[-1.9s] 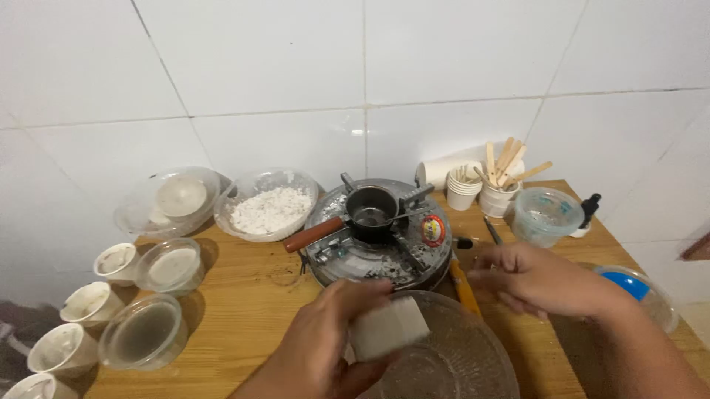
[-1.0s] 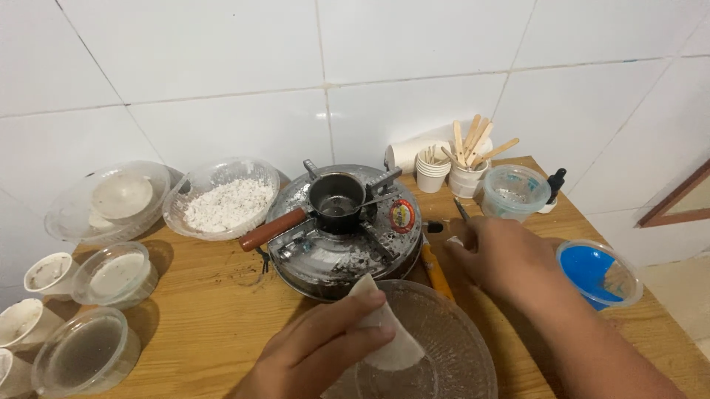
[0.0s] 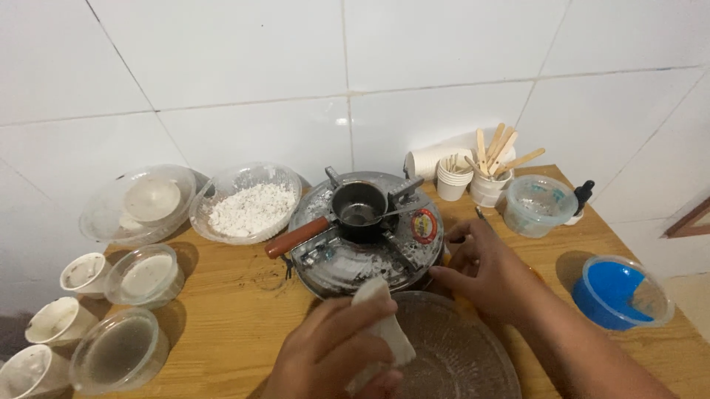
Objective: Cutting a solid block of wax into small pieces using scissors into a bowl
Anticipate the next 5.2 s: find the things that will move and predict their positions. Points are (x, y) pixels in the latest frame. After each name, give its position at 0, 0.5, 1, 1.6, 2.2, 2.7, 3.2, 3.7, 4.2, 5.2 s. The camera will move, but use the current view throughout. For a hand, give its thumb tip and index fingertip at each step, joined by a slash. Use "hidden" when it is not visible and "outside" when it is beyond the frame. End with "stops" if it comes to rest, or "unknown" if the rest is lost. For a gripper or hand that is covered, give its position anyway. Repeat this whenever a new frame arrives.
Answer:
white wax block: (383, 327) (382, 329) (391, 339) (394, 338) (373, 317) (374, 308) (391, 307) (383, 316) (387, 337) (375, 322)
round metal stove with small pot: (366, 242) (363, 242) (363, 239) (369, 231) (369, 220) stops
empty clear ribbed plastic bowl: (435, 360) (435, 360) (435, 360) (432, 376) (411, 359) (411, 352) stops
yellow-handled knife: (458, 286) (458, 286) (458, 286) (458, 286) (458, 286) (458, 286) (458, 286) (468, 286) (503, 289) (452, 262)
left hand: (398, 367)/(380, 356) (403, 364)/(388, 352) (410, 379)/(397, 360) (401, 370)/(404, 356) (379, 338)/(381, 330) (367, 325)/(380, 318) (368, 312)/(390, 285) (378, 338)/(347, 272) (382, 348)/(381, 316) (376, 341)/(328, 283)
right hand: (433, 272)/(449, 243) (424, 276)/(430, 218) (415, 283)/(421, 221) (422, 260)/(423, 196) (417, 247)/(418, 200) (436, 250)/(445, 234) (457, 300)/(482, 288) (453, 297)/(495, 310) (528, 301)/(533, 318) (451, 265)/(469, 284)

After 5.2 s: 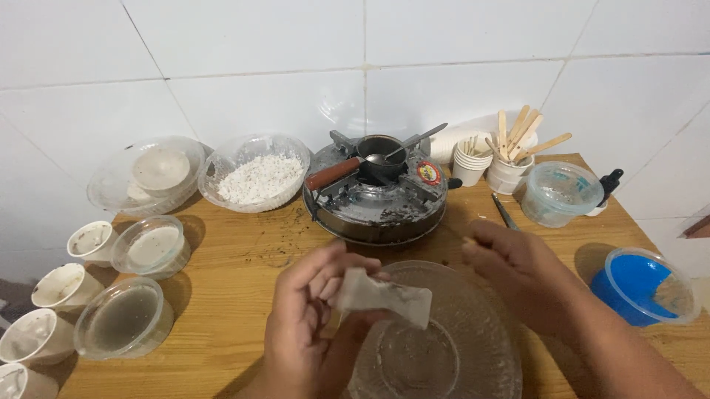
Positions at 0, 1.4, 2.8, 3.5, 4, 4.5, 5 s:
white wax block: (384, 297) (381, 303) (373, 293) (372, 287) (361, 280) (359, 288) (347, 281)
yellow-handled knife: (468, 241) (471, 280) stops
orange-handled scissors: (509, 222) (509, 222) (520, 234) (462, 277) (452, 281) (426, 280) (419, 295)
left hand: (384, 317)/(336, 254) (385, 318)/(349, 332) (380, 301)/(351, 317) (353, 297)/(310, 317) (345, 288)/(298, 289) (335, 288)/(295, 271) (327, 287)/(285, 234)
right hand: (464, 247)/(482, 267) (470, 266)/(500, 280) (515, 252)/(543, 260) (455, 331)/(439, 261) (447, 319)/(438, 247) (440, 324)/(429, 264) (435, 348)/(426, 275)

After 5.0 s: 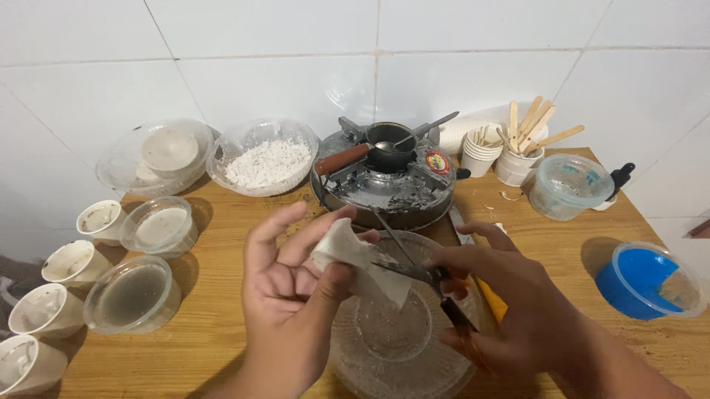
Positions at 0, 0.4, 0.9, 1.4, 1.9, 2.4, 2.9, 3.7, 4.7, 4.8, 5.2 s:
white wax block: (361, 263) (337, 262) (360, 294) (375, 273) (350, 255) (366, 274) (367, 291) (373, 283) (366, 282) stops
orange-handled scissors: (434, 277) (436, 262) (433, 254) (459, 245) (432, 268) (424, 269) (419, 279) stops
left hand: (341, 267)/(300, 214) (307, 231)/(358, 209) (332, 244)/(386, 236) (325, 250)/(365, 235) (334, 290)/(342, 206) (389, 327)/(361, 230) (384, 348)/(355, 239) (406, 341)/(349, 241) (397, 343)/(333, 251) stops
right hand: (444, 333)/(436, 261) (434, 318)/(440, 249) (433, 287)/(442, 240) (440, 277)/(460, 234) (428, 321)/(417, 249) (418, 322)/(400, 260) (411, 321)/(396, 264) (405, 309)/(384, 244) (416, 311)/(383, 251) (404, 301)/(383, 251) (398, 306)/(374, 265)

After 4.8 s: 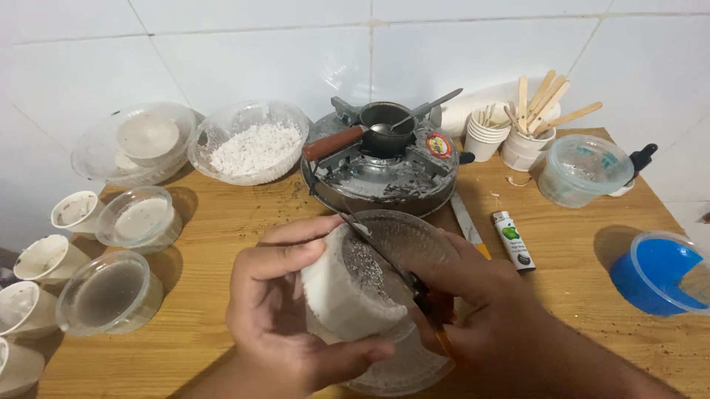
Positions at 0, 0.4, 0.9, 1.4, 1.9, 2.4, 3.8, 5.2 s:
white wax block: (351, 284) (346, 289) (318, 253) (338, 259) (349, 250) (364, 274) (362, 286) (339, 271)
orange-handled scissors: (415, 285) (418, 286) (421, 279) (459, 282) (465, 280) (463, 307) (458, 314) (441, 319)
left hand: (387, 356)/(311, 251) (388, 362)/(308, 252) (318, 311)/(295, 213) (274, 245)/(332, 232) (336, 241)/(342, 202) (340, 255)/(367, 222) (399, 370)/(385, 201) (372, 326)/(361, 216)
right hand: (398, 304)/(374, 248) (392, 310)/(365, 264) (409, 315)/(389, 257) (454, 297)/(442, 253) (469, 322)/(445, 294) (467, 357)/(441, 330) (464, 356)/(448, 344) (437, 340)/(429, 349)

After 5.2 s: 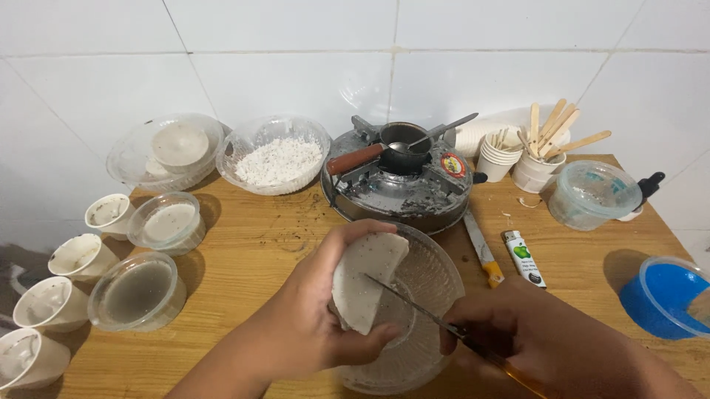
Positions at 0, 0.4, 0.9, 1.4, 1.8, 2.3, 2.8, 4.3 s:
white wax block: (366, 279) (364, 275) (363, 273) (357, 263) (349, 257) (347, 254) (355, 260) (353, 258)
left hand: (396, 332)/(388, 229) (393, 330)/(386, 227) (393, 326)/(383, 226) (389, 318)/(372, 213) (382, 305)/(362, 205) (382, 302)/(363, 203) (390, 312)/(367, 210) (388, 311)/(366, 210)
right hand: (453, 351)/(446, 359) (464, 353)/(448, 358) (461, 346)/(455, 360) (456, 354)/(456, 358) (463, 351)/(460, 356) (460, 355)/(458, 356) (466, 371)/(457, 358) (461, 353)/(465, 352)

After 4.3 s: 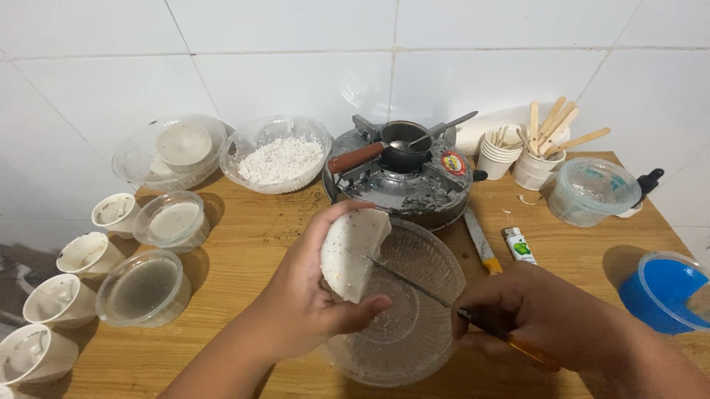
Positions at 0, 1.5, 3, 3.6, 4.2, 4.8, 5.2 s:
white wax block: (353, 253) (366, 271) (357, 286) (351, 277) stops
left hand: (386, 304)/(365, 206) (394, 327)/(377, 223) (394, 337)/(390, 240) (391, 334)/(378, 230) (392, 328)/(378, 226) stops
right hand: (460, 347)/(464, 345) (469, 364)/(458, 342) (455, 356)/(453, 356) (464, 355)/(463, 354) (467, 355)/(466, 356) (487, 354)/(475, 360) (476, 370)/(467, 357)

